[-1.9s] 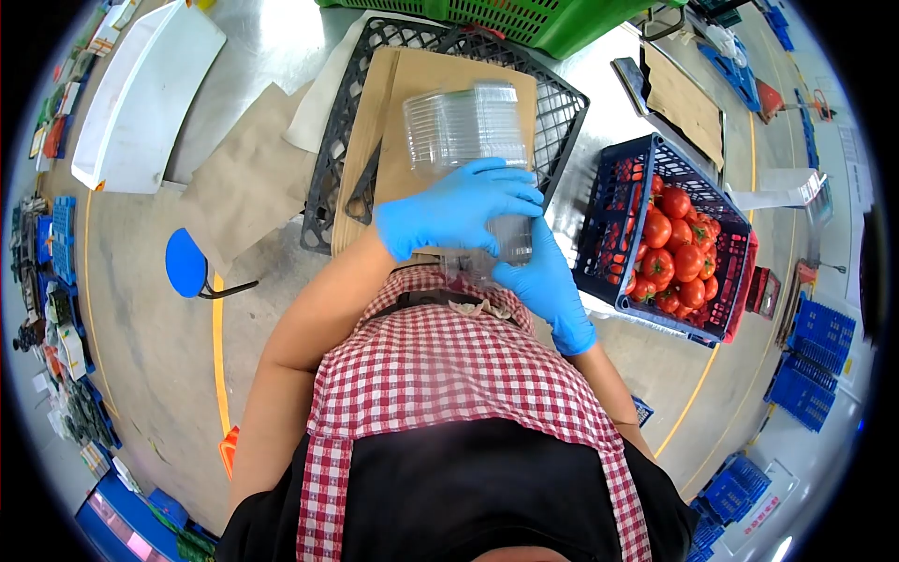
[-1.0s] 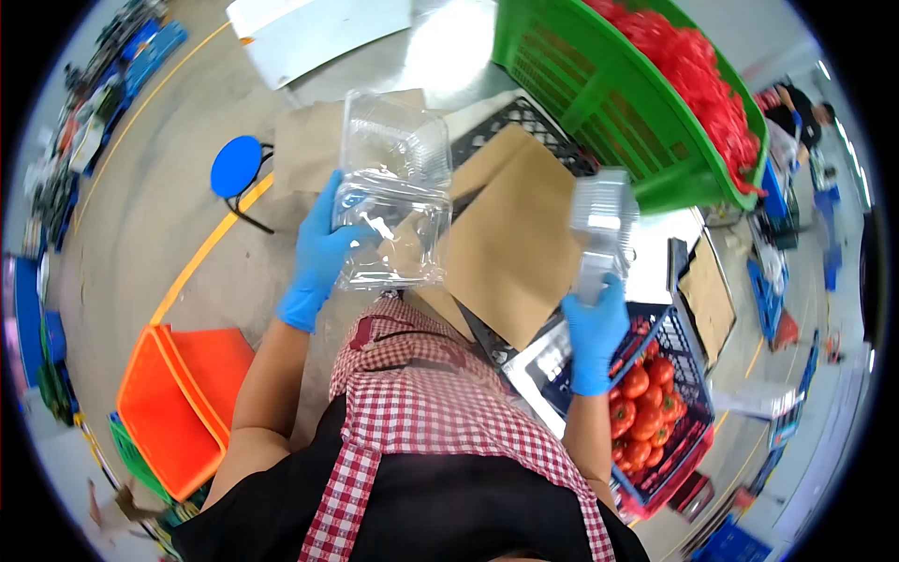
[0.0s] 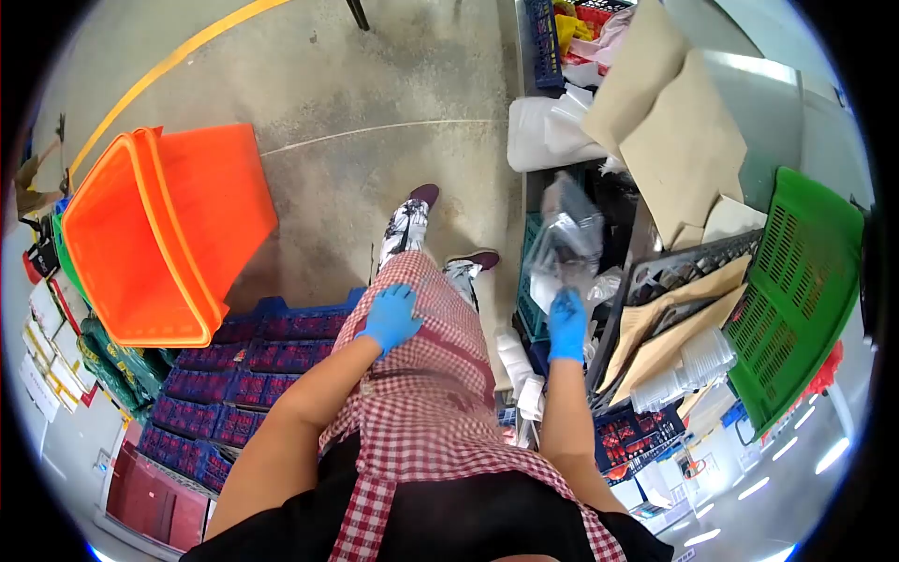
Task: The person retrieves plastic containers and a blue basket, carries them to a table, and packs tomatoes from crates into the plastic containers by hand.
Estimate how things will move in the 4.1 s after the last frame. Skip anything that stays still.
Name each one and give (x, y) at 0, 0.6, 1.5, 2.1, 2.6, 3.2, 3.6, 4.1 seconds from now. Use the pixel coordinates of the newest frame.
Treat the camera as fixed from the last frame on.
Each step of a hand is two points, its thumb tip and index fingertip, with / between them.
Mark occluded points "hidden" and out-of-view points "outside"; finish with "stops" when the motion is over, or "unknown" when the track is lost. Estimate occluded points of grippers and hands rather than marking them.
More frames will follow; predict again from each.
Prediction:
stack of clear plastic clamshell containers: (684, 371) (684, 371) (684, 371) (684, 371) (669, 390) (681, 402) (651, 434) (602, 514)
pile of black crate lids and cardboard sheets: (674, 323) (674, 323) (674, 323) (674, 323) (666, 350) (699, 277) (713, 330) hidden
left hand: (420, 319)/(416, 291) (402, 310)/(401, 289) (407, 324)/(410, 297) (594, 380)/(581, 367) (621, 382)/(620, 351) (640, 260)/(635, 242) (612, 362)/(602, 357) (505, 451)/(498, 445)
right hand: (571, 294)/(573, 286) (615, 218)/(620, 217) (498, 258)/(506, 256) (546, 472)/(552, 458) (647, 446)/(661, 441) (652, 423)/(643, 408) (616, 432)/(610, 416) (496, 494)/(500, 482)

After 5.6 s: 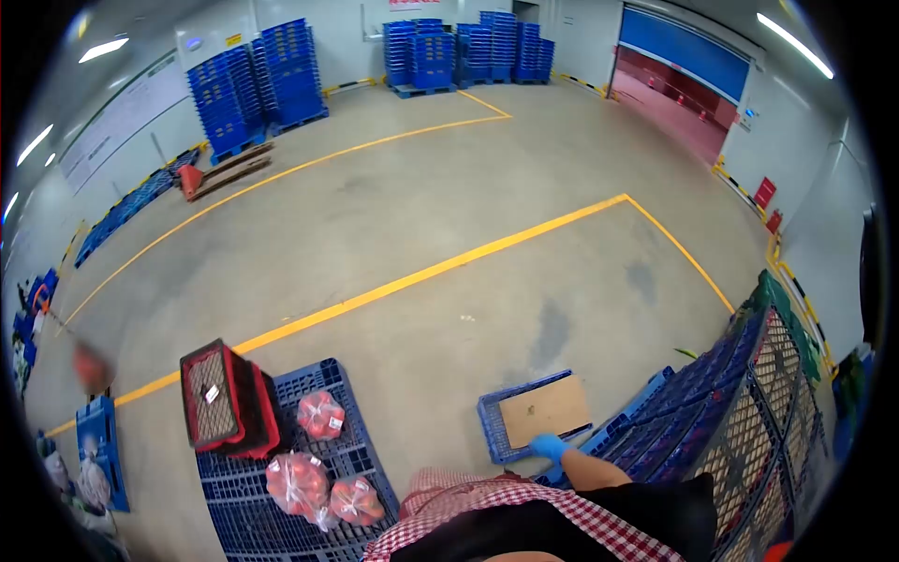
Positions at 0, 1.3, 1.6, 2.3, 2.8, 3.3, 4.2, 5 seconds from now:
left hand: (362, 526)/(364, 527) (465, 222)/(467, 227) (399, 241)/(396, 243) (453, 106)/(452, 111) (428, 120)/(427, 123) (435, 72)/(434, 75) (415, 69)/(414, 71) (408, 53)/(409, 53)
right hand: (533, 453)/(535, 451) (553, 344)/(553, 351) (534, 230)/(536, 233) (511, 143)/(513, 146) (482, 97)/(483, 99) (485, 92)/(486, 94) (462, 70)/(462, 71) (451, 42)/(451, 43)

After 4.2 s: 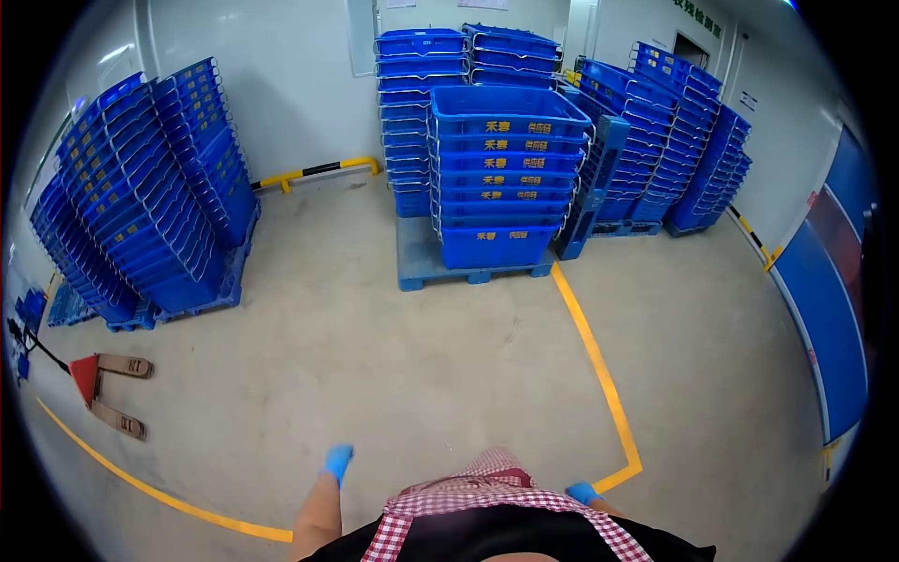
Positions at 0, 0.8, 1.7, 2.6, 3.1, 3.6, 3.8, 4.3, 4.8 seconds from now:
large blue plastic basket: (508, 115) (508, 115) (508, 130) (498, 92) (558, 117) (608, 103) (609, 79) (613, 81) (654, 219)
left hand: (353, 451)/(351, 455) (385, 221)/(389, 220) (440, 106)/(440, 107) (504, 94)/(499, 90) (606, 134)/(605, 135) (640, 109)/(640, 111) (634, 89)/(634, 90) (641, 87)/(641, 88) (720, 221)/(718, 230)
right hand: (562, 498)/(563, 494) (581, 177)/(578, 180) (578, 117)/(573, 116) (558, 111)/(553, 111) (556, 99)/(553, 101) (562, 84)/(562, 85) (573, 63)/(574, 63) (571, 59)/(571, 60) (565, 164)/(565, 163)

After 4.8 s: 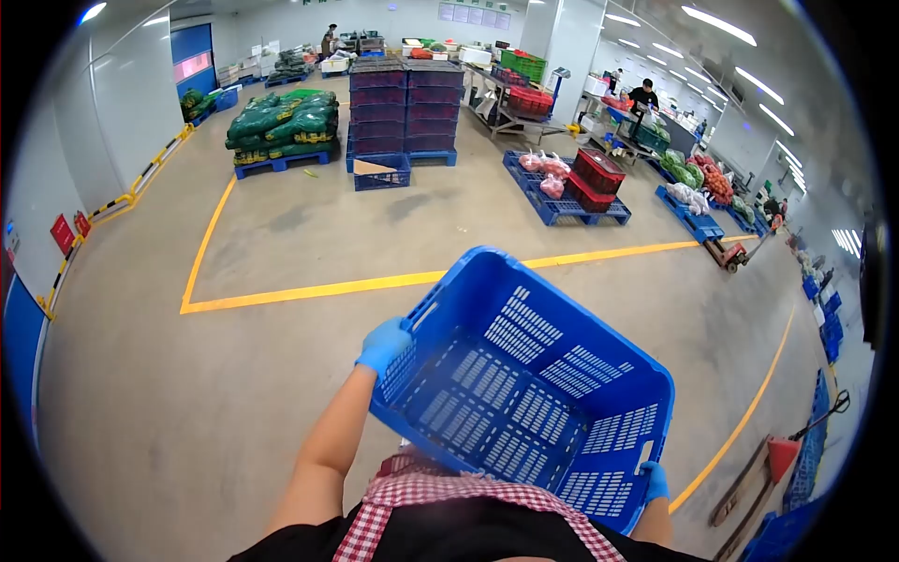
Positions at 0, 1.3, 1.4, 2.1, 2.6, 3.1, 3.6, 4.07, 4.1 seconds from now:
large blue plastic basket: (517, 400) (585, 182) (586, 172) (576, 143) (560, 127) (554, 107) (546, 75) (530, 73) (530, 72)
left hand: (410, 333)/(410, 333) (542, 153)/(542, 156) (546, 144)/(546, 145) (544, 124)/(541, 127) (527, 115)/(525, 119) (530, 96)/(530, 97) (525, 65)/(527, 66) (515, 59)/(515, 59) (515, 58)/(515, 59)
right hand: (644, 466)/(643, 470) (650, 222)/(651, 223) (649, 218)/(649, 219) (624, 169)/(624, 170) (603, 145)/(602, 147) (593, 125)/(593, 125) (587, 87)/(587, 88) (572, 81)/(572, 84) (572, 81)/(572, 84)

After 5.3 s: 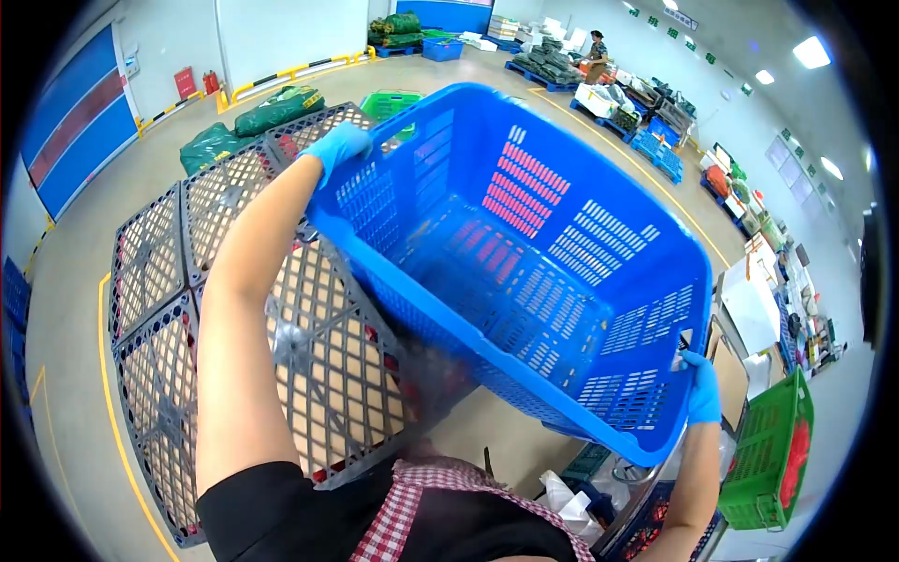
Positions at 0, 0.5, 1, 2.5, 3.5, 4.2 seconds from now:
large blue plastic basket: (508, 274) (514, 272) (502, 286) (446, 283) (448, 278) (461, 288)
left hand: (362, 156)/(360, 153) (401, 179)/(401, 157) (433, 260)/(418, 261) (326, 180)/(309, 167) (325, 208)/(334, 207) (320, 213)/(329, 217)
right hand: (687, 353)/(687, 356) (664, 343)/(660, 340) (626, 338)/(616, 327) (598, 424)/(584, 411) (554, 310)/(553, 311) (549, 324)/(552, 322)

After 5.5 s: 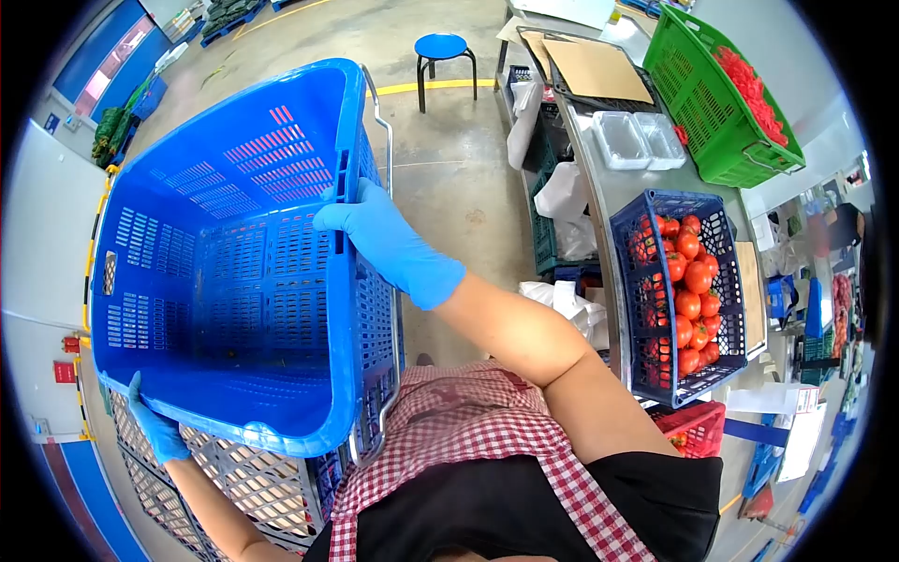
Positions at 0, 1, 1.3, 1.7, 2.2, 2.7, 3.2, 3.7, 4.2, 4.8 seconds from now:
large blue plastic basket: (242, 267) (375, 63) (400, 23) outside outside (428, 22) (433, 20) (436, 34) (442, 49) (447, 70)
left hand: (137, 376)/(145, 360) (228, 150)/(233, 151) (287, 71)/(288, 76) (310, 19)/(312, 23) outside (382, 29)/(386, 27) (399, 28)/(398, 35) (402, 39)/(400, 45) stops
right hand: (318, 213)/(327, 203) (465, 25)/(468, 20) (468, 1)/outside outside outside (454, 41)/(461, 41) (449, 41)/(453, 45) (428, 124)/(424, 128) (442, 114)/(439, 117) (456, 111)/(453, 113)

